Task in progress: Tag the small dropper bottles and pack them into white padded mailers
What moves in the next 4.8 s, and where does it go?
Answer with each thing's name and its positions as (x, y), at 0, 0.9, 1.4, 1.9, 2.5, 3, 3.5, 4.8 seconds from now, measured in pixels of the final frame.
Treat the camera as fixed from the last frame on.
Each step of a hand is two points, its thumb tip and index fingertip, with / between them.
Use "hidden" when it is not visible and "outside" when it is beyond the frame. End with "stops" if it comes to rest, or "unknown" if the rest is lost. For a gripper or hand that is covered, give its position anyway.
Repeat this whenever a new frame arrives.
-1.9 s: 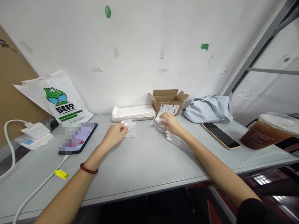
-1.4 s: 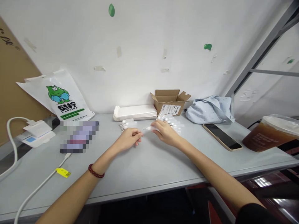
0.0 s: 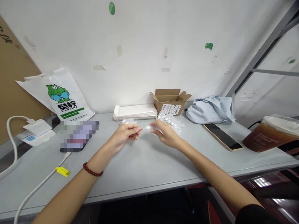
small clear dropper bottle with white cap: (152, 128) (152, 128) (151, 130) (151, 132) (150, 134) (149, 132) (146, 132) (131, 125)
left hand: (142, 128)/(141, 132) (142, 128)/(139, 134) (144, 130)/(141, 135) (145, 132)/(143, 137) (146, 133)/(143, 138) (141, 130)/(139, 137) (140, 131)/(136, 136) (127, 131)/(123, 134)
right hand: (153, 130)/(150, 127) (152, 130)/(150, 128) (152, 133)/(149, 130) (152, 134)/(149, 133) (152, 135)/(149, 134) (149, 135)/(147, 132) (148, 135)/(147, 131) (166, 121)/(160, 118)

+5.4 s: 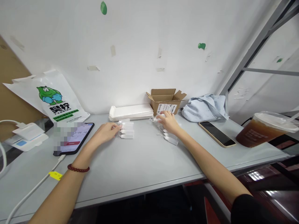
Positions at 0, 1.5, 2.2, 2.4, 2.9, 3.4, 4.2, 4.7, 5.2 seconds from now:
small clear dropper bottle with white cap: (159, 119) (149, 131) (149, 131) (148, 133) (148, 136) (148, 136) (147, 135) (117, 119) (124, 119)
left hand: (123, 127)/(120, 131) (143, 130)/(143, 136) (143, 130)/(142, 136) (143, 132)/(142, 137) (144, 135)/(143, 141) (144, 135)/(142, 142) (143, 134)/(141, 139) (112, 118)/(113, 120) (113, 122)/(116, 120)
right hand: (160, 120)/(156, 119) (149, 128)/(152, 136) (148, 129)/(153, 137) (147, 130)/(153, 139) (145, 132)/(152, 142) (145, 133)/(152, 142) (145, 132)/(149, 141) (153, 124)/(152, 118) (156, 120)/(156, 121)

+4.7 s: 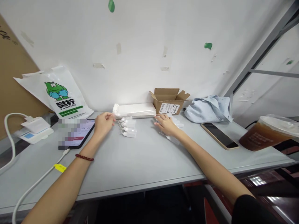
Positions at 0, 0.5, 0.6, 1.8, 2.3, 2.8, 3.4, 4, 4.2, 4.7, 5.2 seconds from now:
small clear dropper bottle with white cap: (121, 116) (127, 116) (127, 116) stops
small clear dropper bottle with white cap: hidden hidden hidden hidden (161, 117) (157, 118) (152, 128) (153, 131) (152, 131) (152, 133) (151, 133)
left hand: (116, 115)/(116, 117) (116, 120)/(119, 118) (115, 121)/(118, 117) (120, 113)/(124, 115) (124, 115)/(129, 117) (130, 119)/(133, 118) (145, 131)/(146, 133) (146, 130)/(145, 133) stops
right hand: (156, 123)/(154, 117) (158, 119)/(158, 120) (158, 120)/(158, 121) (155, 123)/(154, 123) (162, 117)/(156, 119) (157, 120)/(152, 118) (153, 130)/(148, 131) (153, 132)/(149, 134) (153, 132)/(150, 135) (152, 135)/(154, 139) (151, 135)/(150, 139)

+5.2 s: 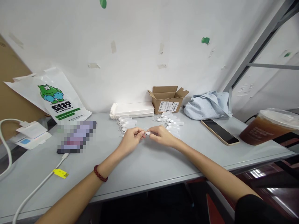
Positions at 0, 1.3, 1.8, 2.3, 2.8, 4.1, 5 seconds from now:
small clear dropper bottle with white cap: (151, 133) (147, 128) (146, 125) (132, 116) (126, 117) stops
small clear dropper bottle with white cap: hidden hidden hidden hidden (163, 119) (152, 122) (153, 124)
left hand: (145, 132)/(146, 135) (140, 127)/(139, 131) (135, 123)/(136, 127) (125, 117)/(126, 121) (118, 117)/(119, 118) (142, 128)/(143, 132) (144, 127)/(144, 132)
right hand: (151, 135)/(150, 139) (148, 129)/(148, 134) (148, 127)/(147, 132) (152, 125)/(151, 122) (163, 120)/(161, 120) (154, 121)/(153, 120) (154, 122)/(152, 122)

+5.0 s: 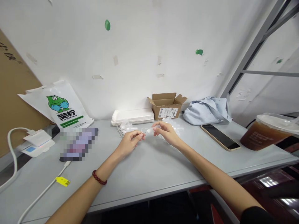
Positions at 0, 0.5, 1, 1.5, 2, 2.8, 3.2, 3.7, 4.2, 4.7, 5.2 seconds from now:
small clear dropper bottle with white cap: (153, 130) (153, 130) (153, 131) (153, 130) (150, 134) (152, 130) (150, 132) (128, 126) stops
left hand: (144, 134)/(145, 138) (144, 134)/(145, 139) (145, 134)/(146, 139) (145, 134)/(146, 139) (144, 137)/(145, 142) (142, 131)/(144, 135) (143, 134)/(142, 138) (123, 124)/(123, 126) (118, 126)/(121, 126) (125, 124)/(126, 124) (132, 128)/(134, 130)
right hand: (154, 129)/(152, 129) (154, 129)/(152, 130) (154, 129)/(152, 131) (154, 129)/(152, 131) (151, 132)/(149, 135) (153, 129)/(150, 130) (151, 132)/(148, 131) (163, 134)/(160, 133) (169, 137)/(168, 136) (172, 140)/(175, 140) (167, 140)/(168, 140)

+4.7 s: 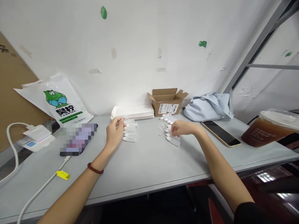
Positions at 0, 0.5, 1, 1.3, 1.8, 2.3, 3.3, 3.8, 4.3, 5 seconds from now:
small clear dropper bottle with white cap: (173, 136) (169, 134) (158, 129) (157, 130) (157, 127) (156, 128) stops
small clear dropper bottle with white cap: (173, 141) (171, 142) (164, 143) (163, 145) stops
left hand: (124, 120)/(125, 120) (131, 124)/(133, 125) (146, 136)/(148, 132) (145, 136)/(148, 136) (143, 134)/(146, 134) (143, 133)/(146, 127) (145, 133)/(144, 129) (145, 134)/(144, 130) stops
right hand: (172, 136)/(175, 136) (167, 136)/(167, 136) (156, 130)/(156, 130) (156, 132)/(155, 132) (155, 127)/(154, 129) (154, 125)/(154, 130) (153, 125)/(158, 134) (153, 126)/(158, 135) stops

